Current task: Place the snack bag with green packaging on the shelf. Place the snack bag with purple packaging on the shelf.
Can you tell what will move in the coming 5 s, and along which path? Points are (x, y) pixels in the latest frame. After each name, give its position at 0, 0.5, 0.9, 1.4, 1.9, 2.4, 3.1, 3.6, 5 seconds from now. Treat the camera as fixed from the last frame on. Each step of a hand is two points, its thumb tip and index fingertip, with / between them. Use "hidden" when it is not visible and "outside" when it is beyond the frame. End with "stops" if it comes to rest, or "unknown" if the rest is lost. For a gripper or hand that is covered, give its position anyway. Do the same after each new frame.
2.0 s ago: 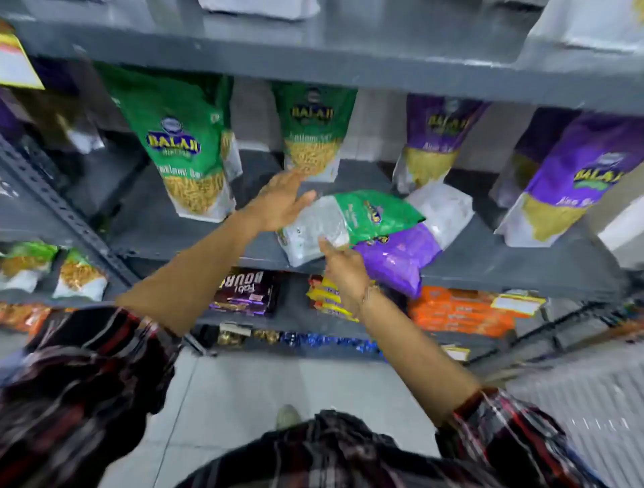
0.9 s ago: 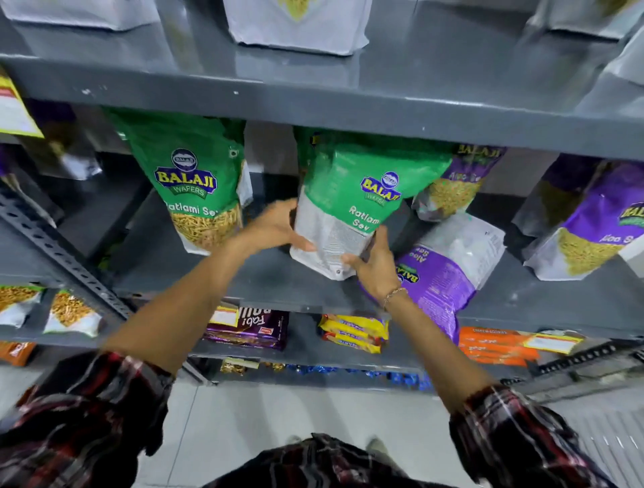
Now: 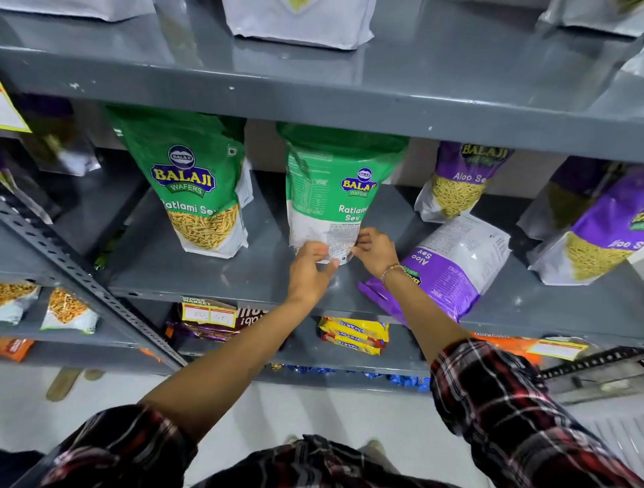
green Ratlami Sev bag: (334, 193) (332, 204) (327, 200) (327, 195) (313, 199) stops
purple Aloo Sev bag: (445, 270) (445, 270) (445, 270) (445, 270) (436, 281) (428, 293) (460, 223) (478, 213) (481, 217)
left hand: (335, 262)/(325, 253) (333, 252)/(306, 236) (296, 231)/(297, 229) (293, 214)/(305, 209) (359, 260)/(359, 270) (522, 330)/(511, 348) (454, 252)/(446, 261) (455, 224)/(449, 214) (460, 265)/(441, 253)
right hand: (354, 252)/(356, 240) (347, 274)/(327, 269) (354, 248)/(355, 233) (343, 255)/(351, 231) (421, 227)/(415, 218) (454, 238)/(461, 239) (497, 261)/(489, 246) (490, 252)/(507, 235) (476, 290)/(460, 281)

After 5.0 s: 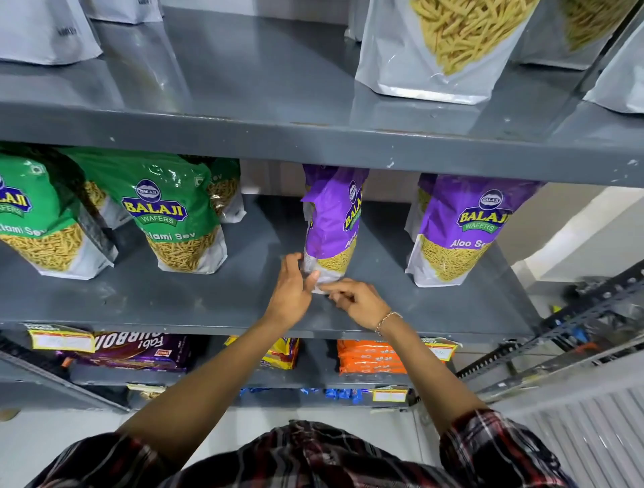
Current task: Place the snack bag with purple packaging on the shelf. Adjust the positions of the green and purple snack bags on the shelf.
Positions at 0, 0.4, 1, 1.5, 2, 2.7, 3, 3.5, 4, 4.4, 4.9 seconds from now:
purple Aloo Sev bag: (332, 223) (333, 226) (333, 226) (337, 236) (341, 260) (335, 261) stops
purple Aloo Sev bag: (471, 227) (471, 227) (471, 227) (471, 227) (471, 227) (462, 224) (456, 227) (475, 256) (480, 262) (480, 285) (480, 285)
left hand: (316, 273)/(304, 262) (294, 251)/(302, 248) (313, 288)/(307, 244) (322, 300)/(304, 258) (324, 324)/(306, 286) (440, 276)/(398, 237) (447, 272)/(423, 248) (458, 308)/(437, 282) (460, 318)/(440, 285) (351, 332)/(353, 343) (178, 284)/(127, 251)
right hand: (337, 296)/(322, 288) (357, 281)/(355, 253) (338, 289)/(346, 260) (347, 301)/(353, 270) (350, 329)/(357, 292) (454, 282)/(479, 245) (461, 284)/(465, 245) (481, 320)/(488, 284) (486, 337)/(506, 294) (366, 366)/(371, 365) (213, 284)/(232, 259)

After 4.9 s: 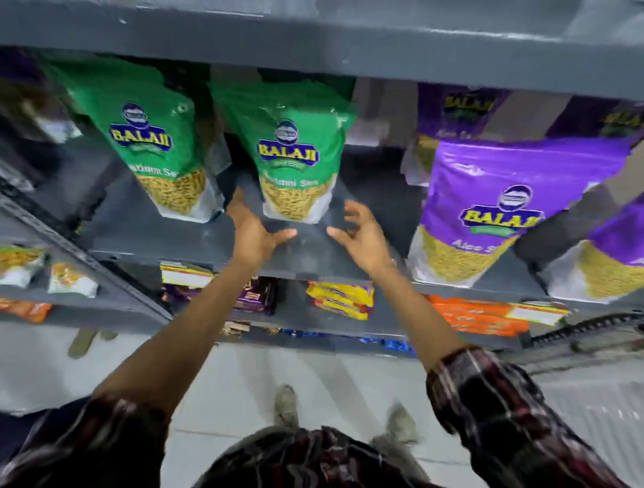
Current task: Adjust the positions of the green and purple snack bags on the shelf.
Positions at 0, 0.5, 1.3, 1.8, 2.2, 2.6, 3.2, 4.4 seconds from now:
green Ratlami Sev bag: (290, 153) (294, 165) (287, 206) (280, 207) stops
green Ratlami Sev bag: (144, 139) (144, 139) (144, 139) (144, 139) (176, 142) (168, 166) (161, 176) (160, 174)
left hand: (295, 232)/(245, 197) (288, 225)/(267, 188) (284, 266)/(262, 226) (163, 223)/(143, 216) (169, 210)/(158, 182) (154, 236)/(141, 208) (144, 254)/(131, 223) (151, 258)/(145, 224)
right hand: (329, 233)/(344, 210) (312, 224)/(327, 197) (316, 260)/(325, 237) (217, 261)/(220, 259) (179, 211)/(211, 180) (168, 232)/(198, 204) (145, 253)/(187, 207) (15, 90)/(47, 84)

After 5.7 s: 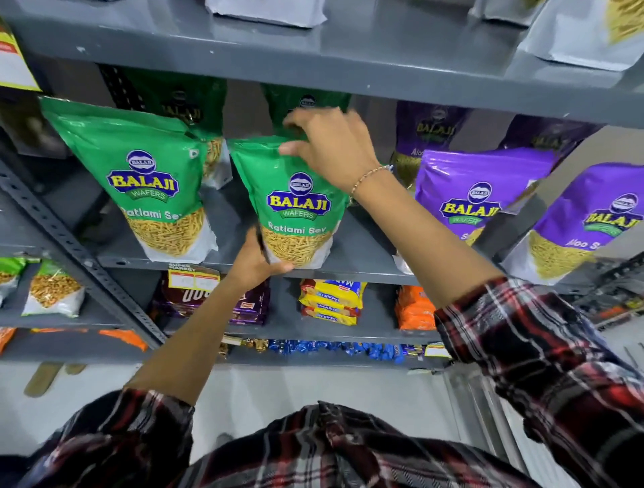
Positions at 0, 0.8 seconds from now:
purple Aloo Sev bag: (468, 201) (444, 211)
left hand: (297, 264)/(272, 226) (430, 272)/(405, 237)
right hand: (278, 143)/(287, 121) (493, 168)/(493, 161)

